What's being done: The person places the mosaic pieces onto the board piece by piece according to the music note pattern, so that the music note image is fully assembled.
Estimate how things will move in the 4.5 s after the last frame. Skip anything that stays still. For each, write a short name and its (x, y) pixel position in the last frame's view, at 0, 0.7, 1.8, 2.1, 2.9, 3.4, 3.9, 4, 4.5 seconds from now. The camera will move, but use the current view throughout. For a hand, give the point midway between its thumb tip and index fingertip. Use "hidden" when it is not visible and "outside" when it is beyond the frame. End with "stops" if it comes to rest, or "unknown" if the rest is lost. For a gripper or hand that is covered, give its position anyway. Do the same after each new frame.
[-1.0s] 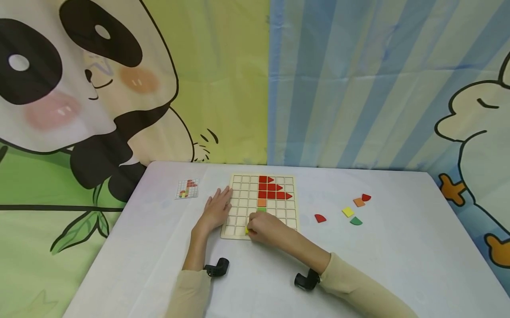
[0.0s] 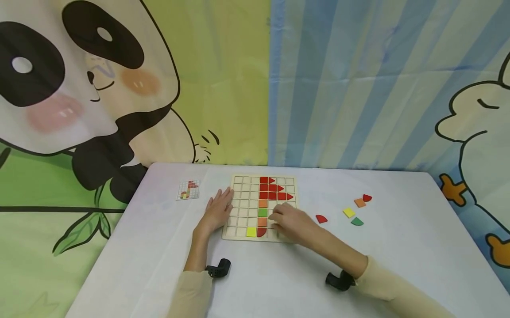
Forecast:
yellow square tile: (349, 213) (349, 213) (348, 213) (345, 211) (255, 221) (250, 222) stops
right hand: (271, 225) (358, 215) (347, 217) (343, 217) (252, 226) (246, 226) stops

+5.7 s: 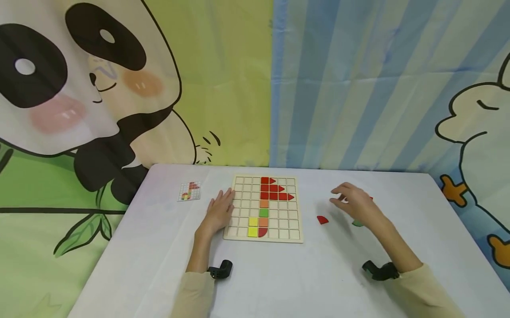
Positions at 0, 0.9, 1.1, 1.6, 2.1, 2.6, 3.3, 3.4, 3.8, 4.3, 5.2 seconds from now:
red quarter-circle tile: hidden (367, 199) (367, 199) (367, 195) (367, 195) (368, 194) (321, 201) (304, 207) (261, 211) (254, 213) (253, 213)
right hand: (329, 201) (367, 202) (366, 204) (367, 201) (368, 200) (369, 201) (320, 204) (303, 210) (258, 216) (249, 217) (250, 217)

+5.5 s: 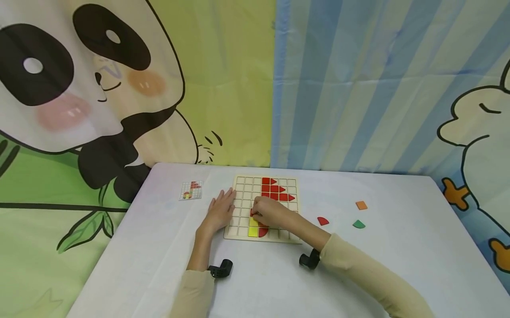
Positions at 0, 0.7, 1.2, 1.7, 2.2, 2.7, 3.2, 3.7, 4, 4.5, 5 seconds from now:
red quarter-circle tile: (323, 221) (322, 220) (322, 220) (322, 219) (324, 216) (314, 211) (268, 207) (245, 211) stops
right hand: (250, 219) (279, 221) (319, 222) (321, 225) (323, 220) (312, 214) (266, 209) (240, 213) (241, 215) (241, 214) (245, 215)

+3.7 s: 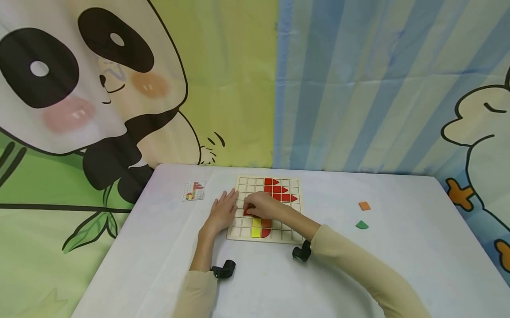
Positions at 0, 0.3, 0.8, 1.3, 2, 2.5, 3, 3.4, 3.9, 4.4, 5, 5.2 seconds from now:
orange square tile: (364, 206) (364, 206) (364, 206) (364, 206) (364, 206) (364, 205) (364, 206) (329, 203) (255, 224) (247, 222) stops
right hand: (243, 213) (243, 215) (244, 215) (247, 216) (360, 196) (362, 203) (361, 209) (325, 207) (251, 230) (243, 228) (245, 228) (249, 231)

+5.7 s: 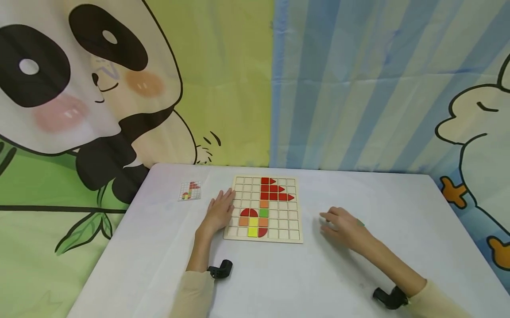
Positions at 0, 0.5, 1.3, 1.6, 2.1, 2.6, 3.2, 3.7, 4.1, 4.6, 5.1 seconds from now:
green quarter-circle tile: (361, 223) (358, 223) (345, 216) (326, 214) (296, 217) (263, 219) (246, 226) (242, 229) (241, 229) hidden hidden
right hand: (319, 224) (354, 225) (343, 221) (324, 217) (292, 220) (260, 223) (241, 232) (237, 237) (239, 234) stops

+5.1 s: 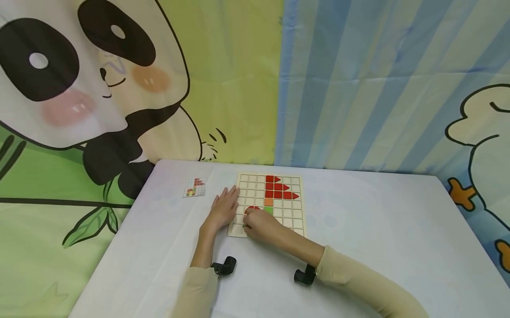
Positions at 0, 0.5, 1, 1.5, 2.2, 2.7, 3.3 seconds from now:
right hand: (244, 230) (244, 231) (247, 233) (248, 233) (263, 218) (302, 189) unknown

